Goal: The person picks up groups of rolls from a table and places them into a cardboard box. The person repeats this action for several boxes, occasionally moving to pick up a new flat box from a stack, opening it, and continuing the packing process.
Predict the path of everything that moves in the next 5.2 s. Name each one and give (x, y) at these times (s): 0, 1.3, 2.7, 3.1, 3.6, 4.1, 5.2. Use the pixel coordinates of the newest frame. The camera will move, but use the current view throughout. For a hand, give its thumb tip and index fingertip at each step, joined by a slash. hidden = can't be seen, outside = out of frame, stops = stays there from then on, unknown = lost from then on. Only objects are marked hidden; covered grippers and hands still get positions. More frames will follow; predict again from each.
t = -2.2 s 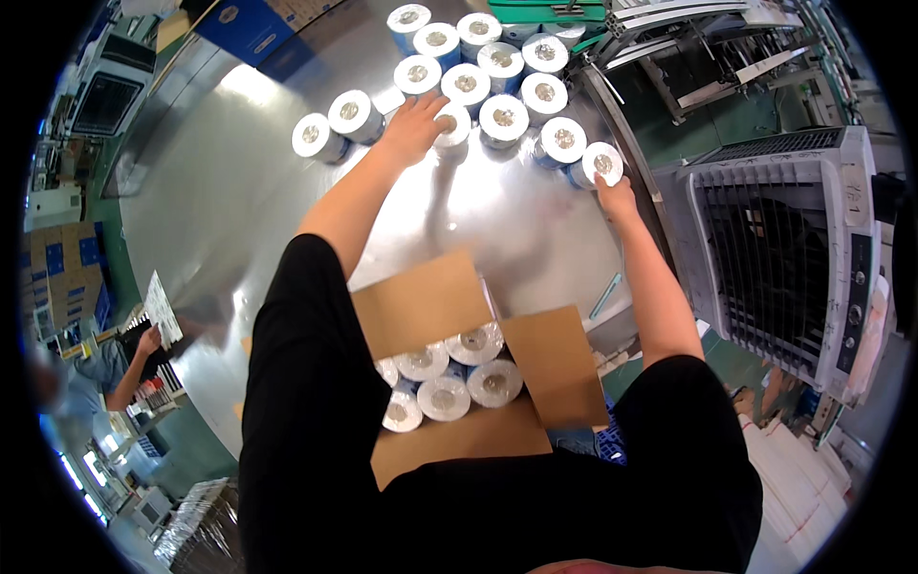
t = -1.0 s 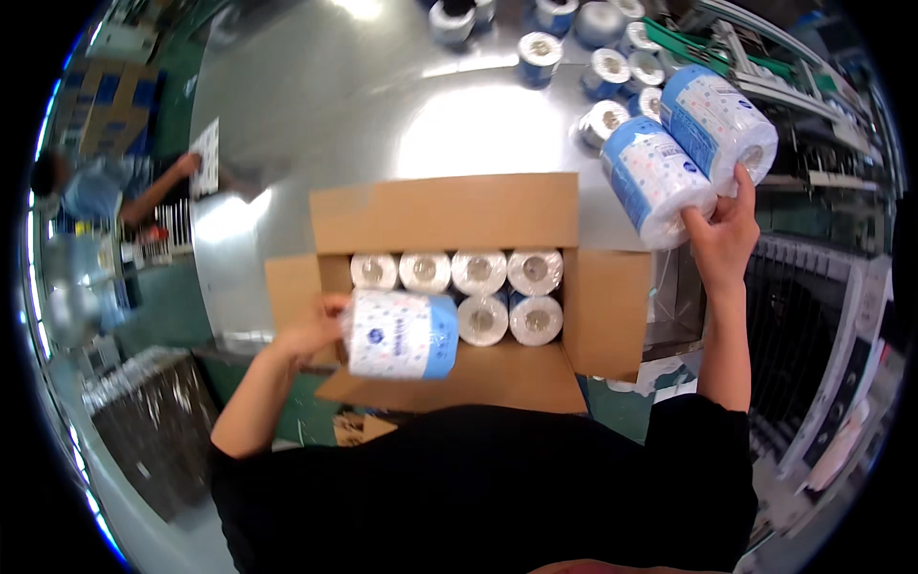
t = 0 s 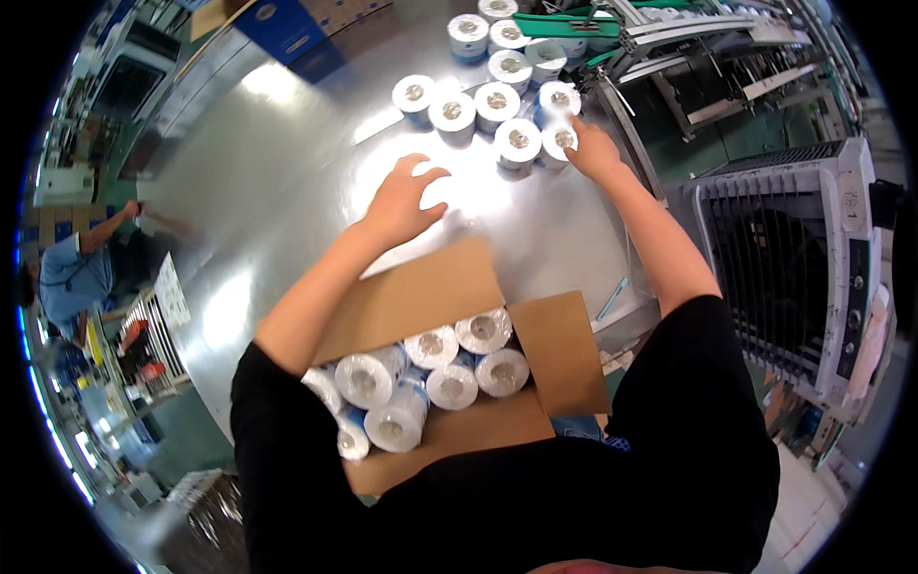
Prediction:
brown and blue cardboard box: (430, 373) (430, 373) (405, 325) (406, 316) (302, 354) (175, 342) (175, 342)
pair of wrapped paper rolls: (433, 105) (425, 384) (428, 335) (428, 335) hidden hidden hidden
pair of wrapped paper rolls: (559, 122) (507, 384) hidden hidden hidden hidden hidden
left hand: (440, 208)/(446, 177) (433, 393)/(439, 370) (352, 378)/(341, 369) (364, 273)/(347, 263) (396, 388)/(350, 363) (299, 400)/(262, 397) (465, 554)/(453, 560)
right hand: (566, 150)/(566, 114) (540, 396)/(515, 340) (465, 346)/(477, 311) (496, 354)/(508, 312) (394, 403)/(393, 376) outside outside

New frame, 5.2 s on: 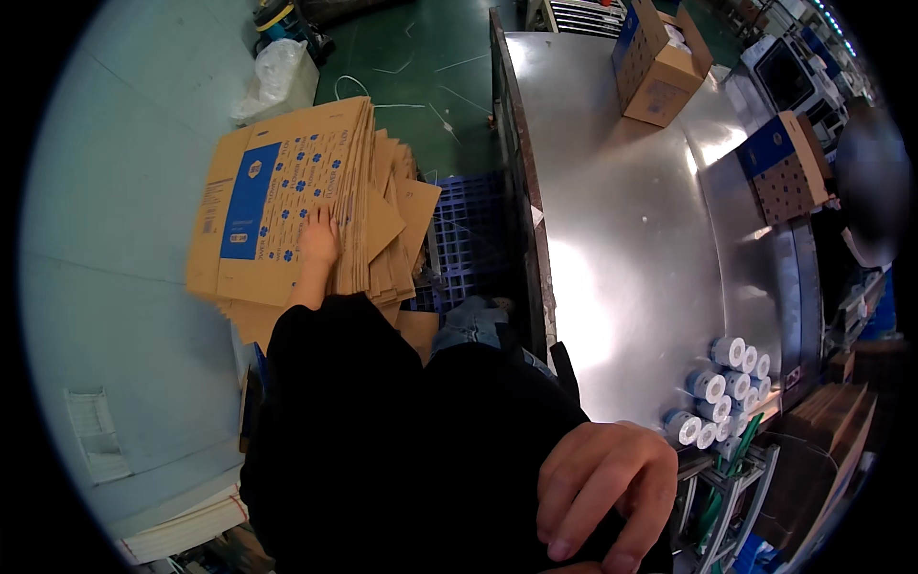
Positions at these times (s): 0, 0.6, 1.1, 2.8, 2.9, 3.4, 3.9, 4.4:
brown and blue cardboard box: (273, 201) (267, 225) (271, 229) (731, 469) (731, 464) (731, 478) (713, 483) (664, 488)
left hand: (335, 220)/(327, 201) (320, 310)/(316, 294) (322, 307)/(321, 301) (658, 287)/(702, 268) (659, 286)/(701, 267) (713, 279)/(715, 258) (658, 236)/(642, 201) (598, 343)/(603, 306)
right hand: (649, 568)/(619, 571) outside outside (677, 460)/(697, 463) (679, 458)/(701, 460) (652, 484)/(664, 472) (632, 471)/(629, 484) (668, 438)/(672, 429)

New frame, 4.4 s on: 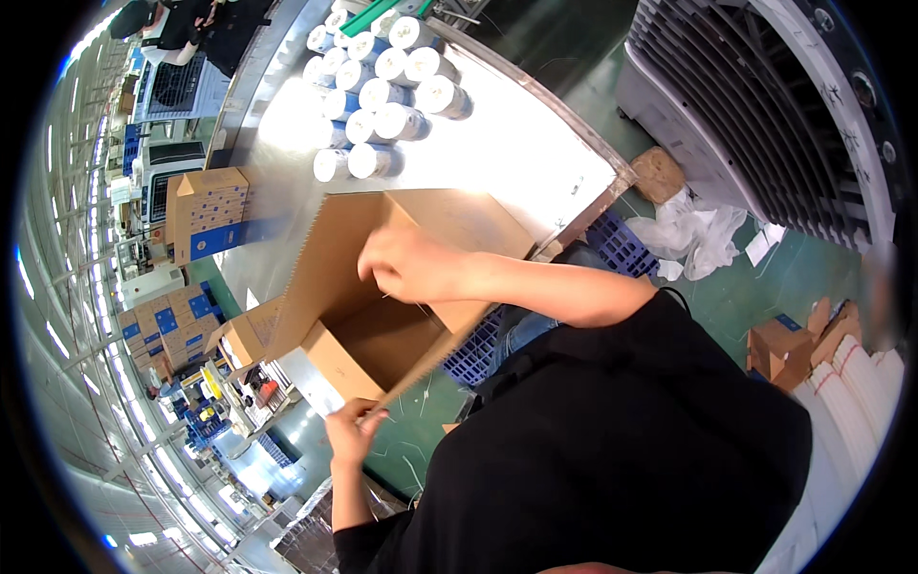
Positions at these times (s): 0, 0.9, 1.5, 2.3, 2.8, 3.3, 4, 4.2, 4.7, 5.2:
brown and blue cardboard box: (394, 294) (378, 310) (395, 275) (379, 274) (365, 289) (357, 313) (350, 273) (395, 242) (326, 293) (416, 274)
left hand: (387, 407)/(373, 404) (351, 321)/(329, 293) (345, 332)/(321, 304) (345, 325)/(323, 298) (348, 314)/(325, 287) (340, 329)/(316, 302) (362, 322)/(375, 306) (395, 298)/(400, 286) (342, 324)/(341, 314) (365, 311)/(375, 310)
right hand: (385, 274)/(380, 268) (422, 236)/(428, 179) (575, 173)/(580, 164) (744, 305)/(748, 313) (707, 356)/(710, 360) (550, 199)/(554, 194) (300, 299)/(296, 273) (326, 323)/(342, 295) (348, 190)/(330, 152) (538, 137)/(552, 121)

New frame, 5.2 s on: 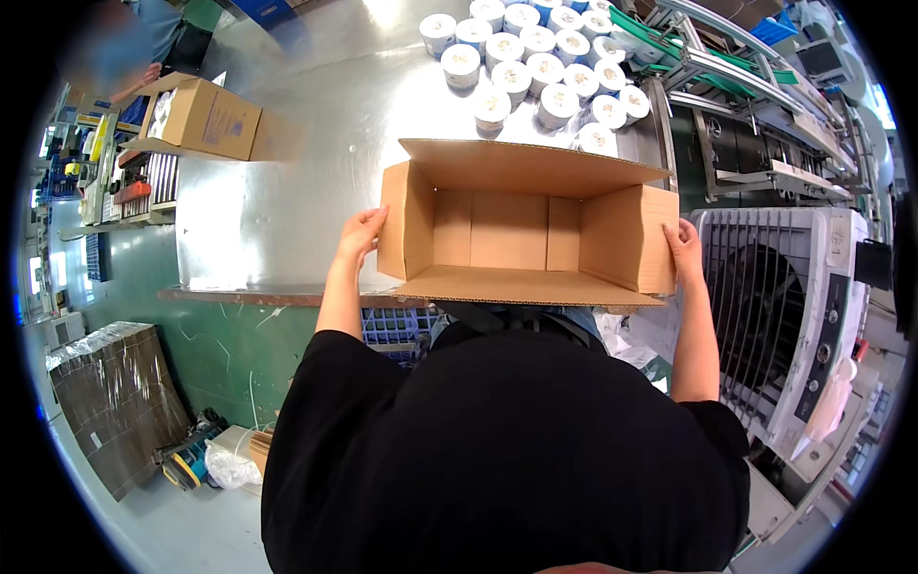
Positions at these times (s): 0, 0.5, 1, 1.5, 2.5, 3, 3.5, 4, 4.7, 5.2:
brown and blue cardboard box: (519, 227) (518, 229) (507, 237) (494, 232) (477, 230) stops
pair of wrapped paper rolls: (499, 95) (499, 95) (499, 95) (499, 95) (491, 100) (490, 97) (472, 187) (407, 228) (422, 207) (422, 207)
pair of wrapped paper rolls: (602, 126) (602, 126) (602, 126) (602, 126) (602, 126) (594, 143) (669, 83) (453, 226) (460, 208) (460, 208)
pair of wrapped paper rolls: hidden hidden hidden hidden hidden hidden (465, 66) (465, 66) (457, 69) (439, 52)
pair of wrapped paper rolls: hidden hidden hidden hidden hidden hidden hidden (542, 90) (542, 90) (536, 120)
left hand: (379, 204)/(380, 210) (417, 224)/(404, 203) (371, 147)/(387, 153) (422, 146)/(403, 127) (474, 115)/(500, 107) (471, 113)/(483, 104) (415, 181)/(416, 177) (413, 237)/(411, 229) (471, 67)/(446, 65) (433, 44)/(417, 46)
right hand: (666, 224)/(671, 221) (618, 233)/(622, 221) (624, 177)/(620, 171) (584, 146)/(593, 143) (573, 162)/(583, 149) (596, 156)/(604, 128) (679, 126)/(693, 92) (465, 231)/(456, 211) (505, 135)/(501, 137) (528, 131)/(550, 113)

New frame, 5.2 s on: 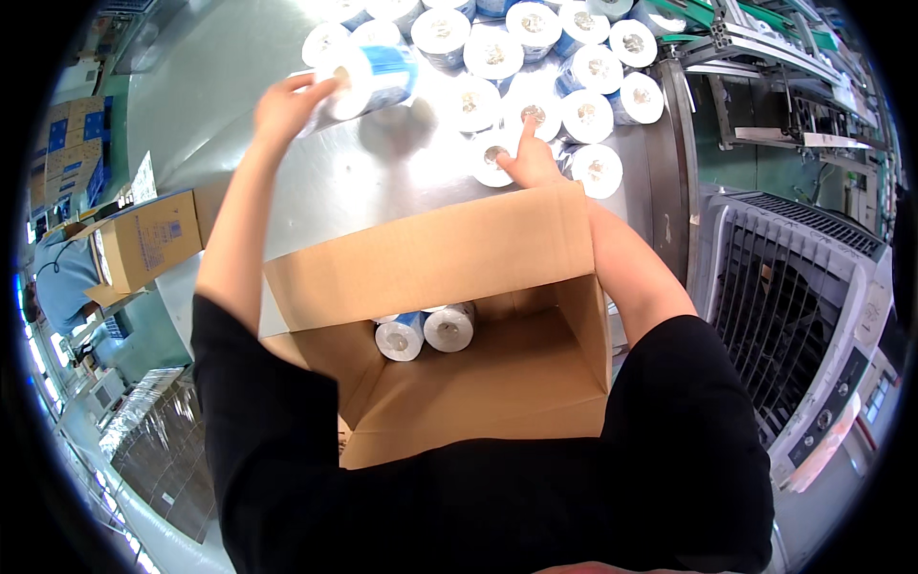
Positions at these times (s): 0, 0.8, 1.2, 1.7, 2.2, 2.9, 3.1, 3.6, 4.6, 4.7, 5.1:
pair of wrapped paper rolls: (351, 86) (427, 242) (463, 313) (459, 315) (459, 315) (459, 315) (459, 315) (459, 315) hidden hidden hidden
pair of wrapped paper rolls: (514, 138) (494, 371) (510, 307) (506, 308) (506, 308) (506, 308) (506, 308) (506, 308) (506, 308) hidden hidden
pair of wrapped paper rolls: (482, 79) (482, 79) (482, 79) (472, 96) (434, 108) (348, 345) (336, 352) stops
pair of wrapped paper rolls: (591, 143) (591, 143) (591, 143) (587, 162) (596, 168) (401, 342) (395, 337) (388, 344) stops
pair of wrapped paper rolls: hidden hidden hidden hidden hidden (317, 90) (317, 90) (357, 48) (439, 342) (441, 330) (439, 341)
pair of wrapped paper rolls: hidden hidden (638, 138) (638, 138) (638, 138) (638, 138) (638, 138) (644, 146) (689, 178) (581, 328) (503, 314)
left hand: (336, 85)/(321, 83) (499, 304)/(505, 287) (462, 347)/(477, 317) (453, 117)/(479, 101) (384, 127)/(390, 89) (354, 357)/(358, 346) (355, 276)/(354, 259) (381, 46)/(353, 33) (451, 358)/(448, 331) (454, 343)/(451, 323) (452, 347)/(459, 325)
right hand: (504, 157)/(533, 120) (563, 423)/(532, 397) (516, 346)/(513, 317) (610, 186)/(582, 142) (620, 194)/(636, 150) (420, 355)/(402, 321) (415, 364)/(404, 323) (653, 179)/(666, 182) (694, 248)/(734, 183) (613, 373)/(635, 328) (512, 336)/(505, 294)

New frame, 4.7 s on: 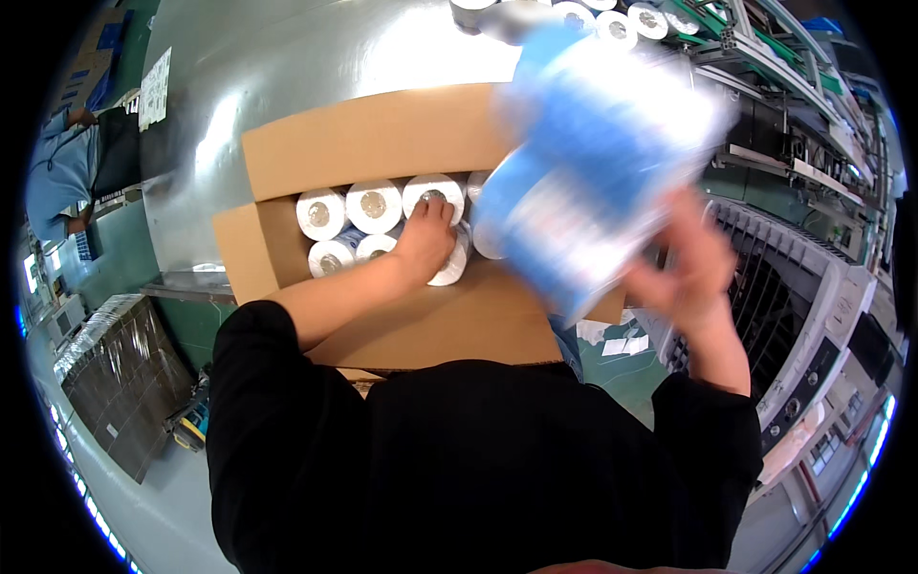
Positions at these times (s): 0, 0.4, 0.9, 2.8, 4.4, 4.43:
pair of wrapped paper rolls: (602, 172) (498, 230) (508, 238) (508, 238) hidden hidden
pair of wrapped paper rolls: hidden hidden (522, 26) hidden (306, 228) (306, 228)
pair of wrapped paper rolls: hidden (587, 100) (579, 117) (373, 245) stops
pair of wrapped paper rolls: hidden hidden hidden outside (441, 223) (443, 222)
pair of wrapped paper rolls: hidden hidden hidden (613, 78) (526, 247) (527, 247)
left hand: (445, 252)/(445, 232) (447, 245)/(457, 227) (528, 46)/(530, 15) outside (447, 249)/(457, 225) (446, 250)/(456, 225)
right hand: (622, 243)/(649, 174) (503, 254)/(503, 211) (574, 131)/(602, 105) (621, 106)/(646, 99) (548, 285)/(558, 228) (549, 283)/(559, 227)

